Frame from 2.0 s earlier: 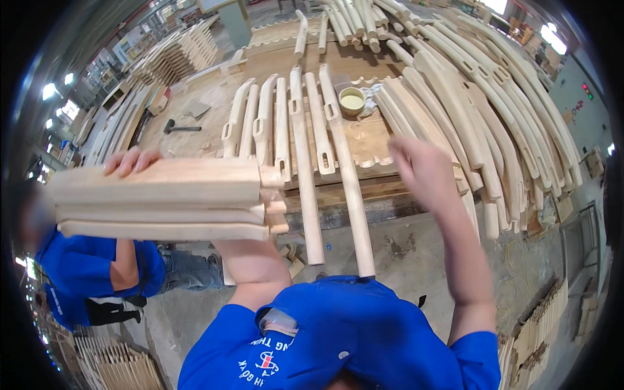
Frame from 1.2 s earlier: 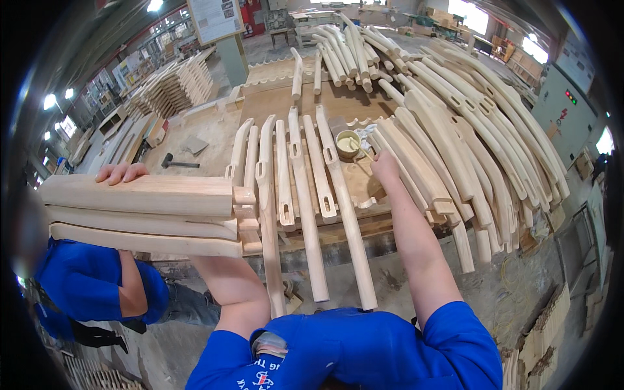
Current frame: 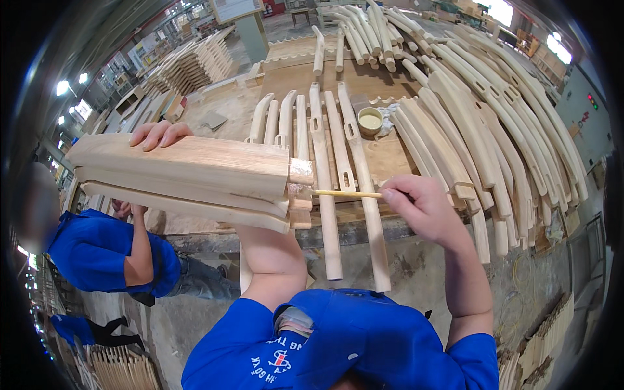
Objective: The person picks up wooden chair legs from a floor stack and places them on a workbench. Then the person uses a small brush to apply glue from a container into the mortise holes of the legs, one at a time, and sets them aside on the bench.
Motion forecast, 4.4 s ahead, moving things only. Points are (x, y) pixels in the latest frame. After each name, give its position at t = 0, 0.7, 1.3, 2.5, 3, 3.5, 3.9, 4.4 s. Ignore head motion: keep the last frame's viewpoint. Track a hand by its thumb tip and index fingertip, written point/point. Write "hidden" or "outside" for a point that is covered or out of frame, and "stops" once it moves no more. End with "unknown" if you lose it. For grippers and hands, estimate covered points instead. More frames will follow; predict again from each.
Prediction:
bundle of three curved wooden rails with tenons: (187, 180) (187, 189) (185, 190) (127, 73) (226, 105) (240, 116) (238, 117) (241, 122)
thin yellow glue brush: (349, 194) (351, 192) (354, 220) (378, 118) (380, 124) (392, 121) (373, 96) (390, 99)
left hand: (132, 149)/(128, 145) (126, 156)/(120, 155) (120, 159)/(115, 161) (175, 122)/(111, 98) (202, 145)/(199, 125) (232, 138)/(249, 123) (227, 136)/(243, 123) (228, 144)/(246, 129)
right hand: (390, 195)/(386, 193) (384, 201)/(386, 195) (388, 225)/(391, 219) (392, 113)/(392, 113) (391, 132)/(391, 133) (401, 129)/(403, 129) (410, 96)/(413, 101) (424, 107)/(430, 106)

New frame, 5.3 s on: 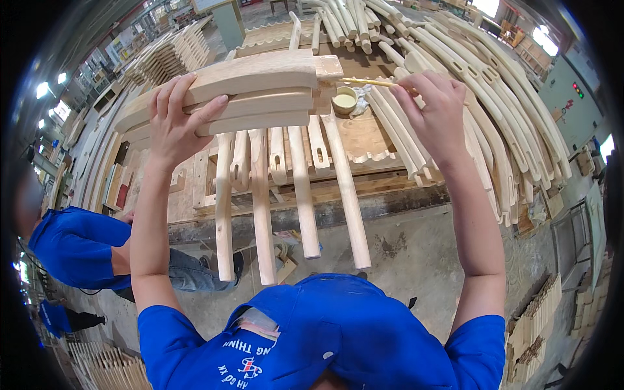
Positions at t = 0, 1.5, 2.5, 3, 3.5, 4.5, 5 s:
bundle of three curved wooden rails with tenons: (229, 96) (198, 128) (216, 205) (227, 226) (231, 238) (228, 244) (223, 246)
thin yellow glue brush: (369, 82) (357, 101) (318, 94) (285, 123) (299, 150) (309, 149) (284, 151)
left hand: (205, 122)/(227, 99) (188, 180)/(192, 120) (201, 203)/(226, 205) (205, 231)/(233, 229) (205, 251)/(233, 237) (194, 254)/(226, 251) (189, 253)/(220, 252)
right hand: (394, 91)/(403, 93) (373, 93)/(372, 94) (338, 99)/(342, 105) (308, 110)/(316, 103) (321, 128)/(329, 122) (334, 129)/(343, 125) (304, 136)/(313, 131)

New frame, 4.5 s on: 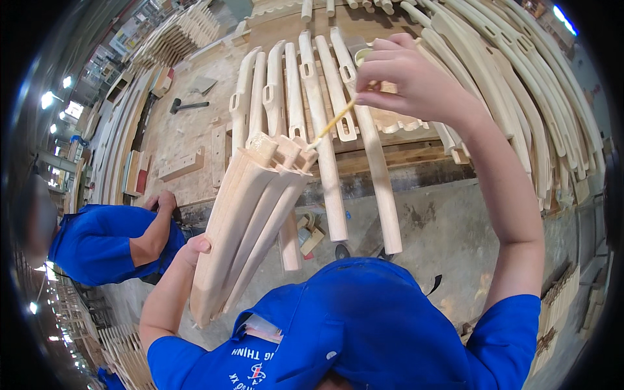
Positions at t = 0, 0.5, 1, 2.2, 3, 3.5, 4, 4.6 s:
bundle of three curved wooden rails with tenons: (249, 226) (243, 228) (203, 216) (251, 127) (251, 127) (251, 127) hidden hidden
bundle of three curved wooden rails with tenons: (449, 122) (449, 122) (449, 122) (449, 122) (384, 29) (183, 169) (195, 157) (205, 150)
thin yellow glue brush: (333, 122) (303, 125) (295, 125) (529, 117) (446, 53) (382, 65) (392, 67) (345, 66)
left hand: (211, 243)/(247, 234) (206, 242)/(241, 235) (170, 223)/(195, 211) (390, 53)/(376, 64) outside (143, 178)/(152, 170) (158, 162)/(170, 161) (172, 141)/(181, 183)
right hand: (362, 98)/(373, 92) (327, 106)/(336, 101) (330, 103)/(338, 102) (532, 143)/(528, 137) (473, 64)/(471, 61) (394, 55)/(393, 54) (404, 73)/(407, 75) (380, 68)/(376, 69)

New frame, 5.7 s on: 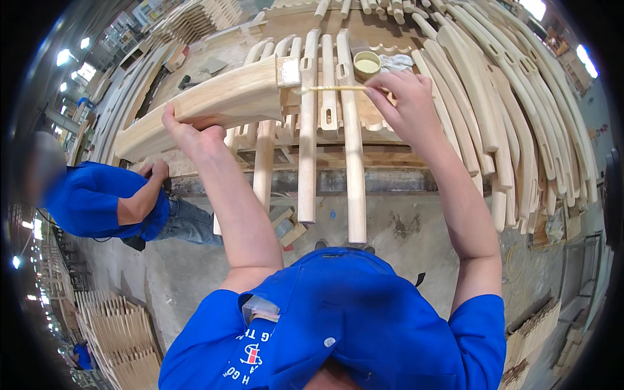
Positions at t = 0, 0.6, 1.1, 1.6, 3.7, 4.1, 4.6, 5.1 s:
bundle of three curved wooden rails with tenons: (210, 105) (210, 104) (215, 98) (213, 96) hidden hidden (174, 137) (171, 137)
thin yellow glue brush: (336, 88) (329, 96) (328, 99) (343, 104) (334, 114) (337, 133) (342, 139) (356, 148)
right hand: (372, 92)/(374, 90) (362, 100)/(364, 98) (356, 102)/(359, 101) (380, 106)/(382, 103) (376, 118)/(381, 118) (382, 129)/(386, 129) (384, 138)/(389, 136) (396, 152)/(402, 151)

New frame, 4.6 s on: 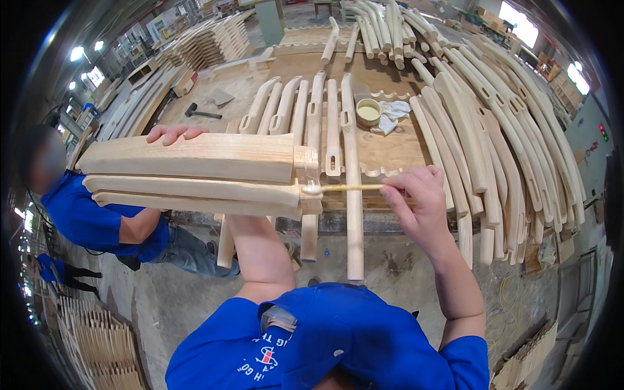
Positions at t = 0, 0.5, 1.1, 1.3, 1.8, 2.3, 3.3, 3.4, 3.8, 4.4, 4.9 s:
bundle of three curved wooden rails with tenons: (197, 172) (194, 171) (199, 166) (187, 153) (186, 53) (217, 127) (235, 120) (232, 121) (235, 119) stops
thin yellow glue brush: (348, 187) (360, 195) (350, 189) (367, 172) (380, 112) (385, 116) (359, 92) (361, 102) (366, 107) (358, 111) (370, 118)
left hand: (152, 161)/(151, 134) (150, 163)/(152, 134) (151, 162)/(154, 131) (147, 199)/(145, 129) (196, 115)/(138, 90) (208, 147)/(203, 127) (225, 138)/(229, 120) (223, 138)/(228, 121) (224, 139)/(225, 121) (222, 140)/(215, 113) (224, 139)/(215, 112)
right hand: (385, 188)/(390, 186) (395, 199)/(401, 198) (379, 195)/(384, 192) (394, 179)/(398, 177) (392, 102)/(393, 104) (395, 127)/(399, 128) (393, 97)/(398, 97) (393, 107)/(399, 105) (398, 111)/(404, 111) (389, 109)/(396, 108) (401, 121)/(407, 121)

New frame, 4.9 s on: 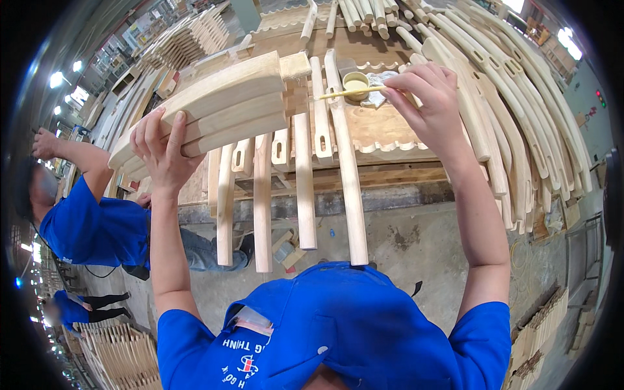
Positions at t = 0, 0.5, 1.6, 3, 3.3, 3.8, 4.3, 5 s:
bundle of three curved wooden rails with tenons: (210, 110) (213, 106) (197, 157) (236, 223) (241, 227) (243, 236) (239, 241) (237, 246)
thin yellow glue brush: (353, 92) (341, 86) (363, 88) (295, 121) (291, 123) (307, 147) (313, 155) (302, 148)
left hand: (203, 137)/(186, 111) (206, 134)/(189, 107) (190, 204)/(180, 142) (210, 243)/(238, 219) (211, 254)/(238, 227) (211, 265)/(240, 239) (207, 268)/(238, 241) (202, 277)/(234, 244)
right hand: (387, 91)/(395, 90) (374, 91)/(382, 91) (377, 92)/(379, 92) (323, 101)/(327, 94) (319, 106)/(325, 99) (335, 120)/(343, 114) (335, 128)/(345, 122) (324, 131)/(337, 125)

